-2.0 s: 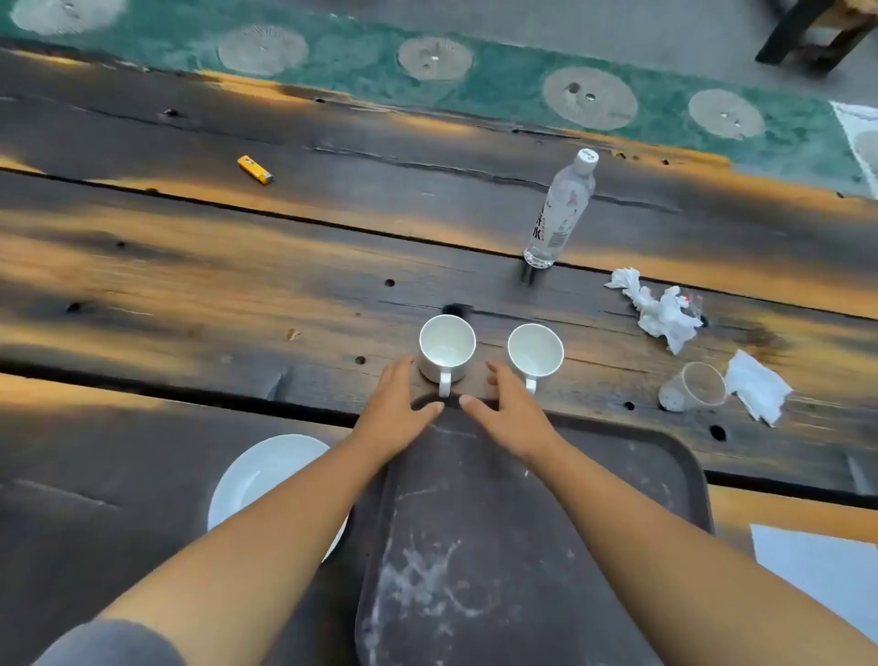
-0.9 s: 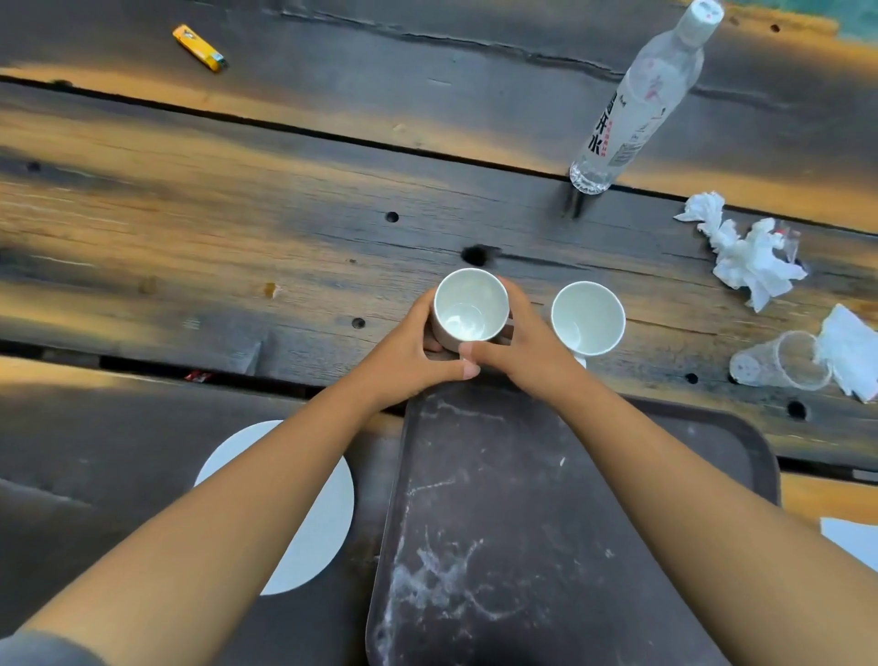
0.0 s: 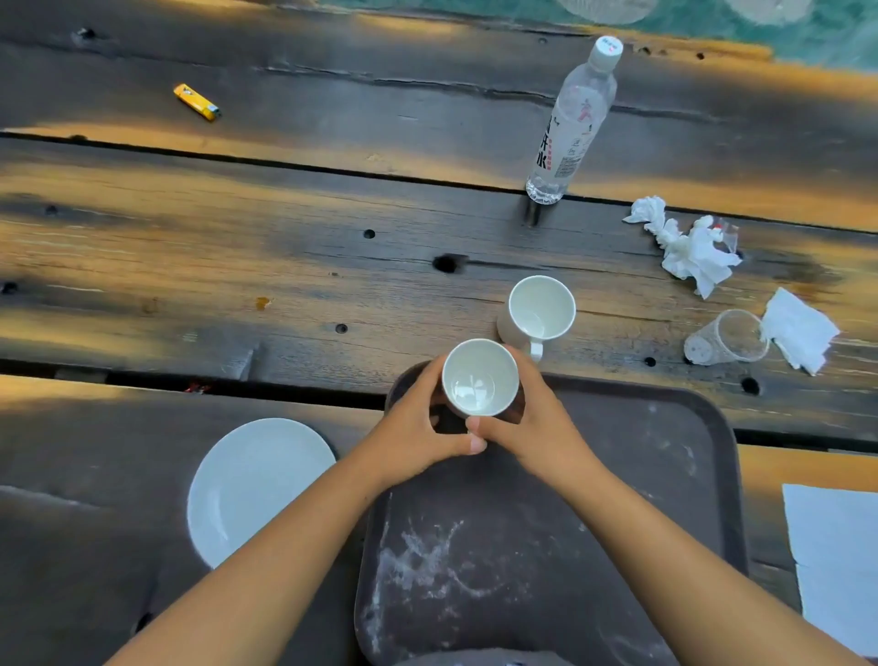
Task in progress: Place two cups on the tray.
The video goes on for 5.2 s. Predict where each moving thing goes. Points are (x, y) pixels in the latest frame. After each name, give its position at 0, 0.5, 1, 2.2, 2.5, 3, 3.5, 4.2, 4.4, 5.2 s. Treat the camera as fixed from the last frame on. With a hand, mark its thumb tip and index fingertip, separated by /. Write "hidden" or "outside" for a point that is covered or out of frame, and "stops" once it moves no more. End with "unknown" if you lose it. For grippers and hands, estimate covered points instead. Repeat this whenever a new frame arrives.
white ceramic mug: (480, 379) (482, 423) (481, 432) stops
white ceramic mug: (538, 310) (538, 310) (538, 310) (538, 310) (538, 310) (538, 310) (538, 310) (538, 311) (539, 307) (579, 316)
left hand: (484, 442)/(469, 355) (489, 483)/(474, 393) (489, 493)/(471, 404) (490, 493)/(470, 405) (493, 493)/(470, 404) (480, 499)/(445, 401) (471, 401)/(467, 359) (542, 363)/(508, 283) (548, 357)/(536, 287) (584, 368)/(572, 292)
right hand: (470, 422)/(484, 347) (473, 471)/(495, 393) (469, 479)/(492, 403) (469, 477)/(487, 402) (468, 478)/(491, 399) (483, 480)/(516, 400) (558, 396)/(561, 375) (537, 347)/(556, 288) (536, 343)/(548, 287) (577, 354)/(586, 294)

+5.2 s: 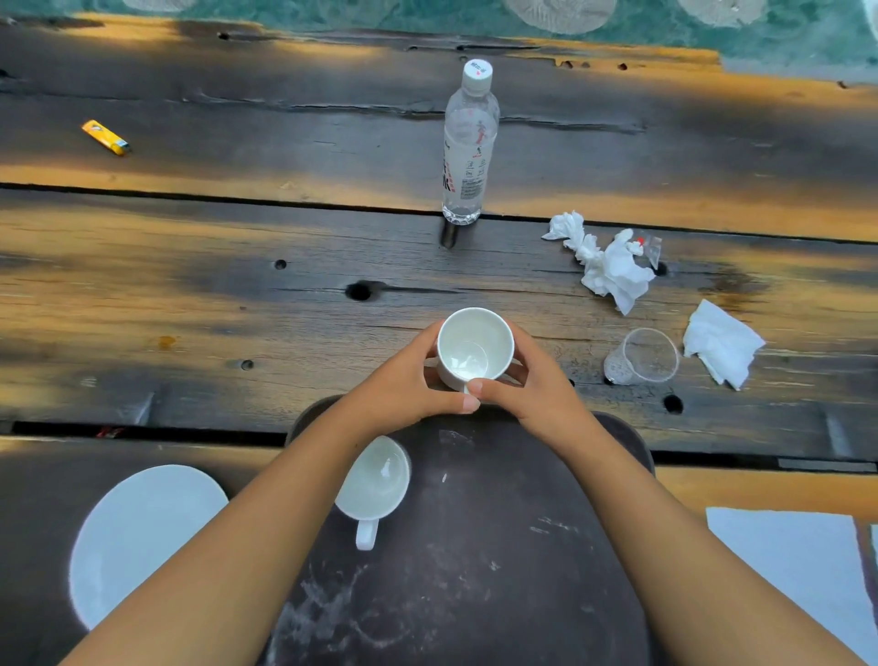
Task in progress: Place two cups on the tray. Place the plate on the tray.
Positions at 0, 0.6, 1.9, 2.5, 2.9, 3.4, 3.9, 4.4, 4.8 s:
white ceramic mug: (475, 347) (536, 428) (564, 482) (562, 480) stops
left hand: (476, 403)/(468, 323) (549, 496)/(532, 399) (582, 555)/(562, 457) (580, 555)/(558, 455) (582, 556)/(538, 447) (525, 584)/(495, 493) (502, 626)/(478, 549) (470, 636)/(449, 577) (374, 641)/(360, 576)
right hand: (471, 388)/(480, 325) (533, 476)/(542, 403) (565, 538)/(571, 454) (565, 534)/(572, 451) (564, 532)/(576, 447) (582, 548)/(594, 498) (573, 616)/(583, 561) (543, 634)/(551, 574) (435, 623)/(445, 568)

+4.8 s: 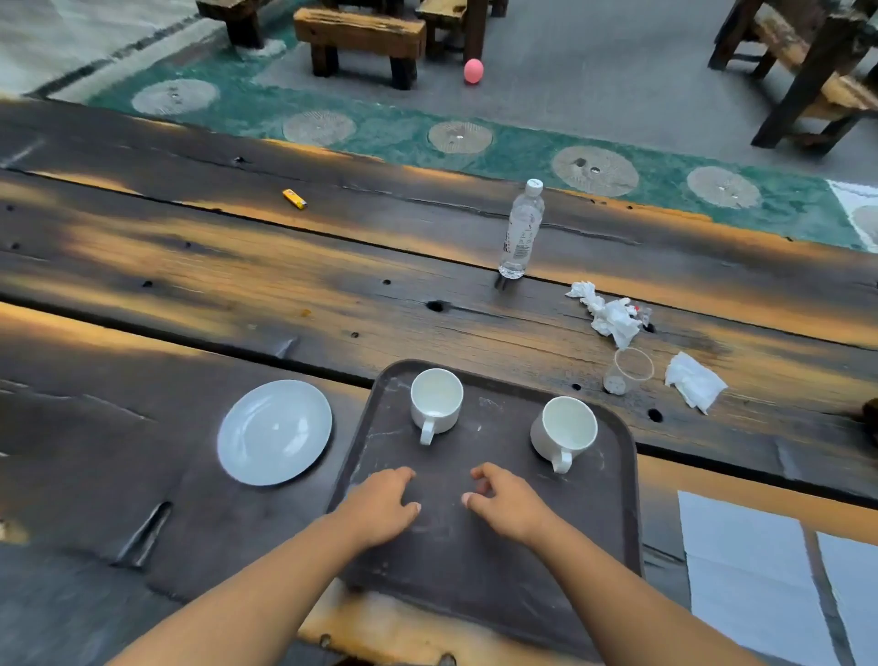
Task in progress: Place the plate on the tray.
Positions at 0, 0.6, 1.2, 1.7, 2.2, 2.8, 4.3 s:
round white plate: (274, 433) (274, 433) (274, 432) (279, 434) (284, 433) (359, 501) (406, 520)
left hand: (419, 502)/(411, 469) (273, 504)/(271, 493) (220, 451)/(222, 443) (232, 446)/(226, 444) (233, 437)/(235, 427) (310, 477)/(314, 472) (361, 487)/(360, 479)
right hand: (463, 496)/(472, 476) (344, 461)/(350, 444) (311, 412)/(318, 394) (330, 410)/(325, 408) (338, 415)/(335, 412) (421, 508)/(421, 505) (462, 533)/(462, 531)

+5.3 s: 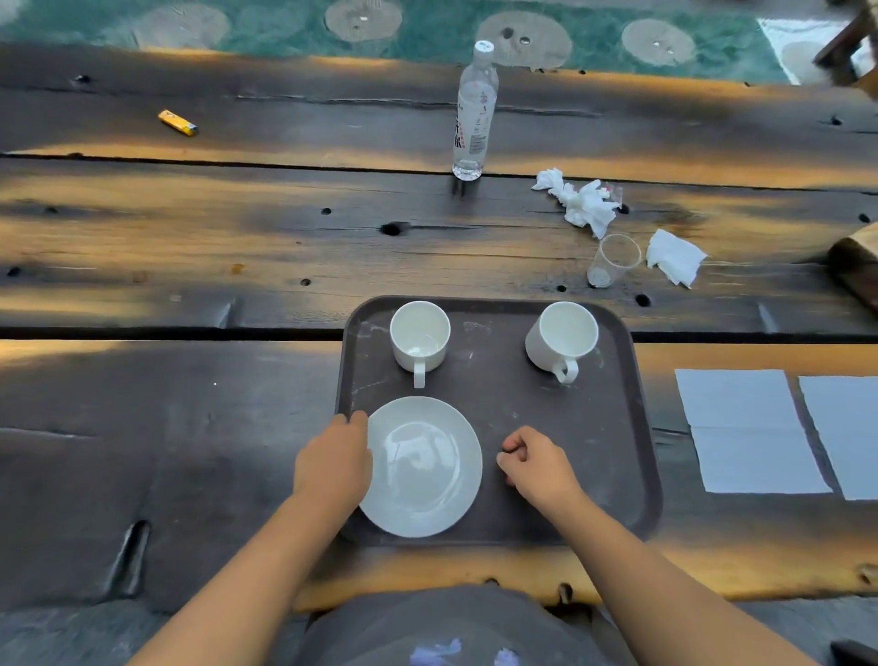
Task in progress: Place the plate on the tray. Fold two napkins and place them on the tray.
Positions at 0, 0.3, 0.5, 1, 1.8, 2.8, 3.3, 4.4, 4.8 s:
white paper napkin: (749, 430) (749, 430) (749, 430) (749, 430) (748, 430) (776, 432) (851, 397) (824, 389) (781, 403)
left hand: (359, 442)/(358, 433) (462, 438)/(456, 427) (547, 440)/(535, 432) (707, 434)/(696, 430) (704, 422)/(696, 413) (725, 424)/(724, 425) (800, 388)/(803, 391) (788, 364)/(779, 354) (741, 405)/(734, 387)
right hand: (504, 456)/(505, 454) (550, 453)/(550, 453) (612, 455)/(614, 454) (789, 446)/(780, 436) (783, 429)/(780, 417) (820, 424)/(816, 426) outside (876, 372)/(826, 363) (829, 378)/(798, 372)

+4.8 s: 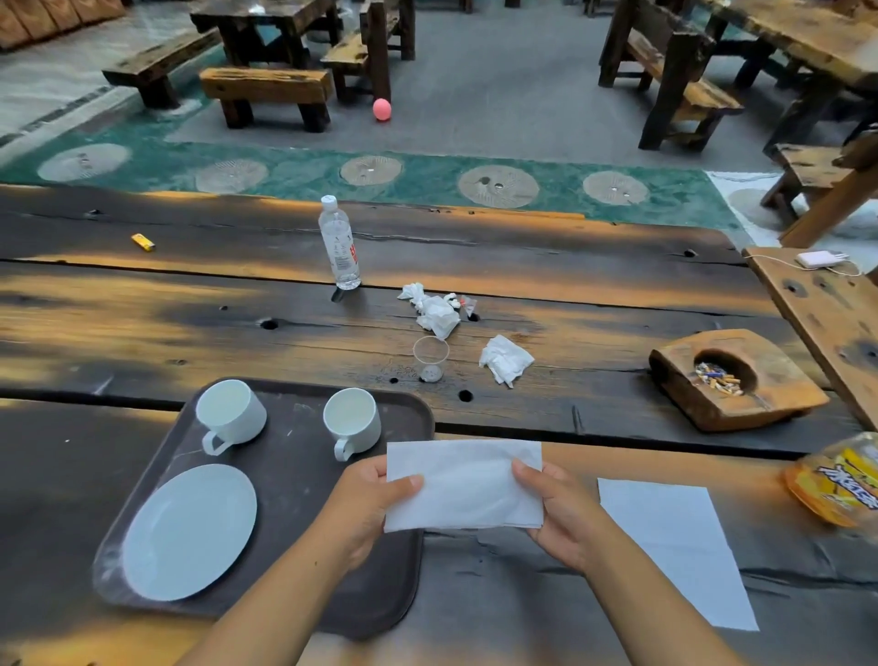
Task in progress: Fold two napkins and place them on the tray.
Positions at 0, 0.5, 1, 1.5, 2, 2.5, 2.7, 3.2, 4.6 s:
white paper napkin: (464, 485) (389, 505) (347, 535) (343, 550) (347, 554) (350, 558) (351, 558) (352, 557) (295, 546)
left hand: (419, 482)/(427, 467) (332, 495)/(343, 486) (283, 517)/(290, 517) (281, 530)/(254, 533) (284, 527)/(263, 534) (285, 523)/(274, 528) (287, 523)/(280, 518) (280, 523)/(271, 512) (557, 552)/(552, 544)
right hand: (509, 464)/(492, 458) (426, 483)/(418, 489) (385, 520)/(392, 531) (380, 531)/(392, 530) (384, 531)/(391, 534) (388, 531)/(391, 534) (388, 529)/(391, 533) (391, 529)/(395, 531) (655, 564)/(657, 558)

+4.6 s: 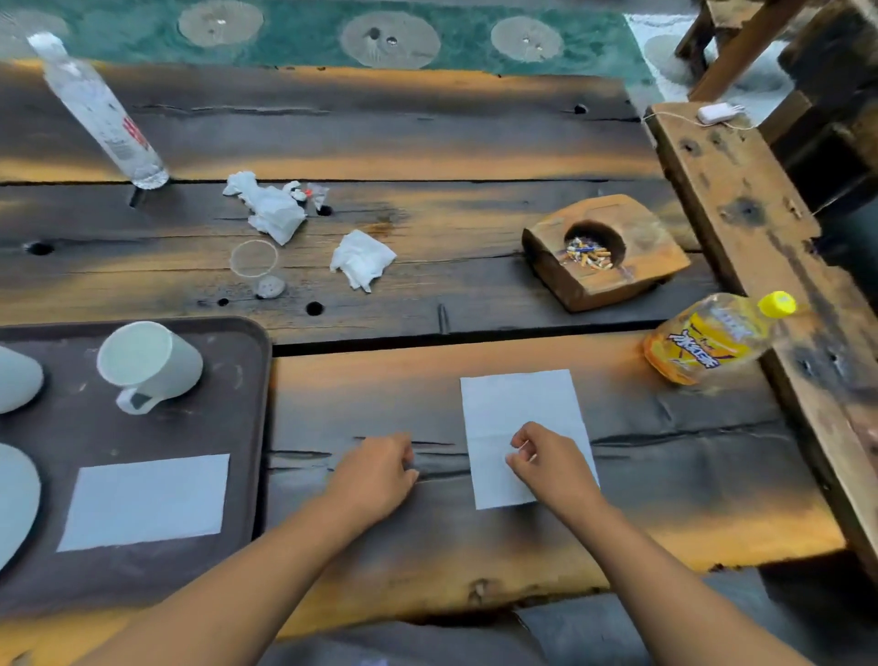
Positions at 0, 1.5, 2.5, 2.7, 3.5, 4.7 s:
white paper napkin: (523, 427) (528, 438) (480, 435) (438, 422) (194, 480) (140, 501)
left hand: (412, 464)/(408, 456) (478, 433)/(476, 435) (420, 431)/(426, 433) (380, 423)/(378, 429) (139, 462)/(153, 450) (79, 492)/(39, 516)
right hand: (512, 455)/(514, 449) (573, 435)/(576, 433) (531, 430)/(542, 437) (498, 420)/(509, 424) (246, 450)/(233, 442) (213, 483)/(218, 487)

